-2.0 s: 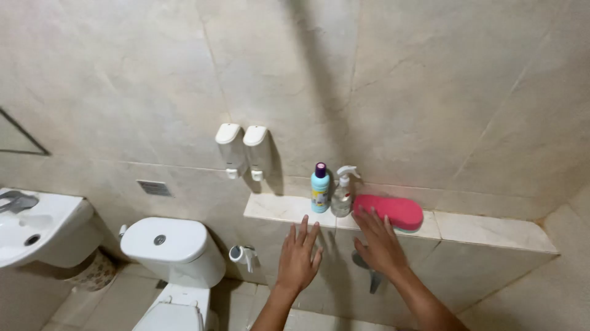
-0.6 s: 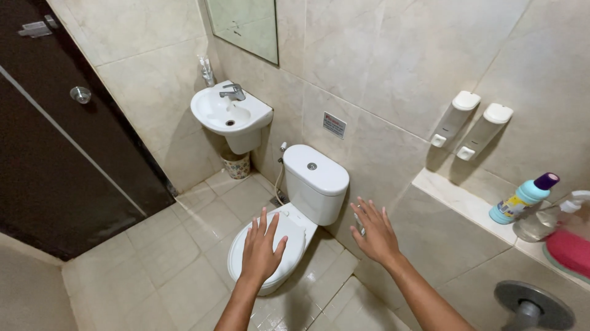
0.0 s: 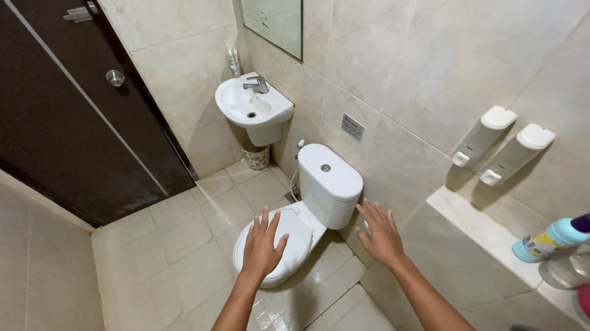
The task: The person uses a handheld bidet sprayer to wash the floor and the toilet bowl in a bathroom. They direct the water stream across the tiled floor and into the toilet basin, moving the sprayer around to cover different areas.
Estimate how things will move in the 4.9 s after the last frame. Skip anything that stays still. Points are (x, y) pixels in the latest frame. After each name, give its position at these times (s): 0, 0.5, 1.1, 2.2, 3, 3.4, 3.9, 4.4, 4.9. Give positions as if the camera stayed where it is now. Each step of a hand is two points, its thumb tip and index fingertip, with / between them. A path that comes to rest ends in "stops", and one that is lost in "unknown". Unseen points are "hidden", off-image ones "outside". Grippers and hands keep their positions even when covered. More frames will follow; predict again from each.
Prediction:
left hand: (287, 235)/(277, 212) (287, 234)/(274, 212) (288, 216)/(276, 197) (270, 178)/(261, 162) (270, 163)/(262, 152) (279, 157)/(271, 148) (295, 156)/(287, 153) (302, 159)/(294, 157) (300, 160)/(293, 160)
right hand: (359, 230)/(359, 204) (353, 219)/(352, 196) (348, 200)/(345, 180) (327, 166)/(325, 150) (316, 153)/(313, 138) (308, 147)/(304, 134) (308, 154)/(298, 146) (304, 167)/(298, 165) (303, 161)/(301, 161)

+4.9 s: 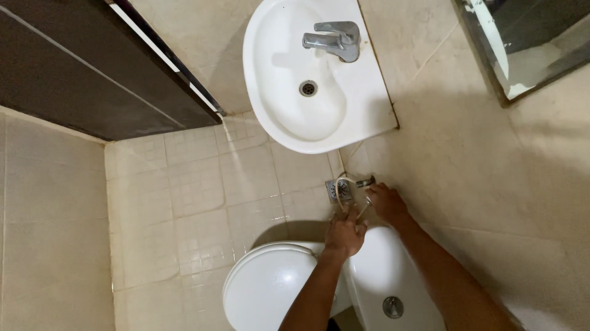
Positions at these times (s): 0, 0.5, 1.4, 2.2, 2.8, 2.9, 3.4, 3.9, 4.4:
white handheld bidet sprayer: (368, 200) (358, 211) outside outside outside outside outside outside outside
left hand: (366, 223)/(356, 205) (364, 228)/(350, 206) (211, 330)/(203, 306) outside outside outside outside outside outside
right hand: (371, 199)/(368, 194) (362, 219)/(354, 200) outside outside outside outside outside outside outside

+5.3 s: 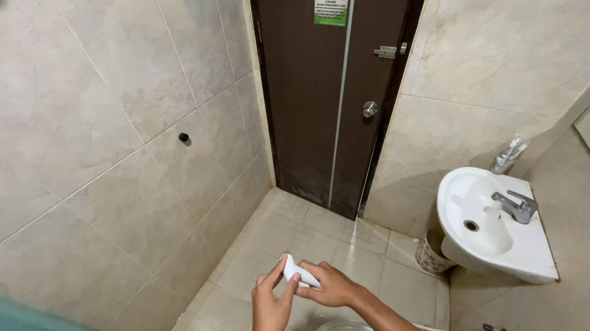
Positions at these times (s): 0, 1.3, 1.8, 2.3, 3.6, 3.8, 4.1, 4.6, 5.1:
white handheld bidet sprayer: (297, 272) (281, 280) (280, 278) (280, 277) (281, 276) stops
left hand: (296, 277)/(284, 255) (280, 285)/(266, 264) (279, 283)/(265, 264) (279, 283)/(265, 263) (280, 281)/(267, 261) stops
right hand: (295, 292)/(300, 281) (279, 299)/(289, 290) (279, 295)/(285, 286) (279, 295)/(288, 287) (279, 296)/(279, 284) (279, 296)/(280, 284) (281, 293)/(281, 282) stops

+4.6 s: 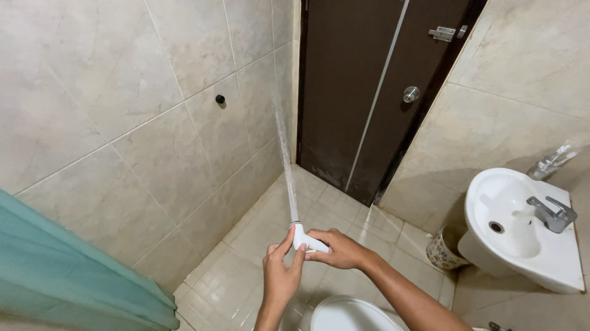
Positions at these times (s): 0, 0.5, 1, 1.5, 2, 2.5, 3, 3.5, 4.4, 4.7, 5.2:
white handheld bidet sprayer: (306, 241) (306, 240) (305, 240) (306, 241) (308, 238) (309, 227) (310, 229) (304, 239) (291, 249) (291, 253) (298, 255)
left hand: (303, 247)/(292, 226) (304, 247)/(293, 225) (302, 247)/(291, 225) (303, 247)/(292, 226) (306, 244)/(294, 222) (308, 235)/(296, 213) (307, 237)/(297, 215) (303, 245)/(291, 225) (291, 257)/(276, 238) (291, 262)/(275, 243) (299, 263)/(281, 244)
right hand: (304, 258)/(304, 248) (304, 259)/(305, 247) (302, 259)/(304, 248) (304, 258)/(304, 246) (308, 255)/(307, 242) (309, 245)/(308, 229) (308, 251)/(312, 236) (305, 256)/(304, 244) (295, 267)/(290, 253) (296, 272)/(293, 258) (303, 279)/(302, 260)

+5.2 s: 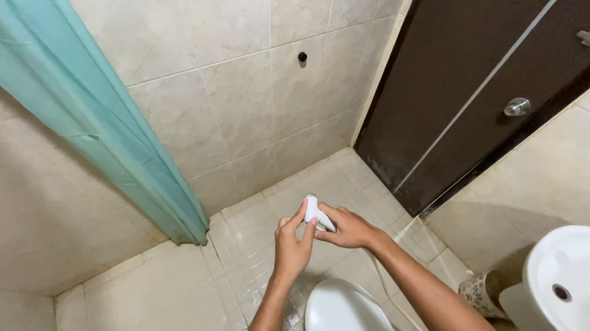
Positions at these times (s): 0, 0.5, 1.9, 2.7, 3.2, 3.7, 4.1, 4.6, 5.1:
white handheld bidet sprayer: (316, 214) (318, 220) (313, 229) (307, 231) (306, 231) (307, 232) (306, 233) stops
left hand: (315, 221)/(306, 199) (316, 226)/(306, 206) (311, 234)/(300, 215) (306, 236)/(294, 218) (305, 235)/(293, 218) (304, 237)/(298, 219) (302, 237)/(298, 219) (298, 237)/(293, 220) (296, 238)/(291, 222)
right hand: (313, 235)/(318, 221) (317, 236)/(316, 226) (312, 248)/(313, 238) (306, 249)/(306, 239) (306, 249)/(306, 235) (305, 249)/(300, 234) (304, 248)/(300, 236) (301, 248)/(298, 239) (300, 249)/(295, 237)

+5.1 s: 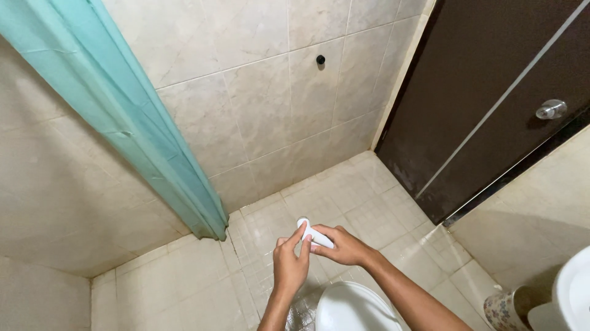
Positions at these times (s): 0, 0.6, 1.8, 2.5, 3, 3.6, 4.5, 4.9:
white handheld bidet sprayer: (313, 234) (313, 235) (335, 235) (355, 235) (365, 234) (364, 234) (316, 243) (303, 249)
left hand: (308, 238)/(304, 222) (308, 239)/(303, 223) (330, 238)/(326, 220) (350, 238)/(346, 220) (361, 238)/(358, 220) (359, 238)/(355, 220) (312, 248)/(305, 229) (300, 254)/(291, 236)
right hand: (310, 249)/(306, 237) (311, 249)/(305, 235) (331, 250)/(327, 236) (351, 248)/(348, 238) (362, 246)/(360, 238) (360, 249)/(357, 236) (315, 259)/(311, 247) (301, 265)/(298, 254)

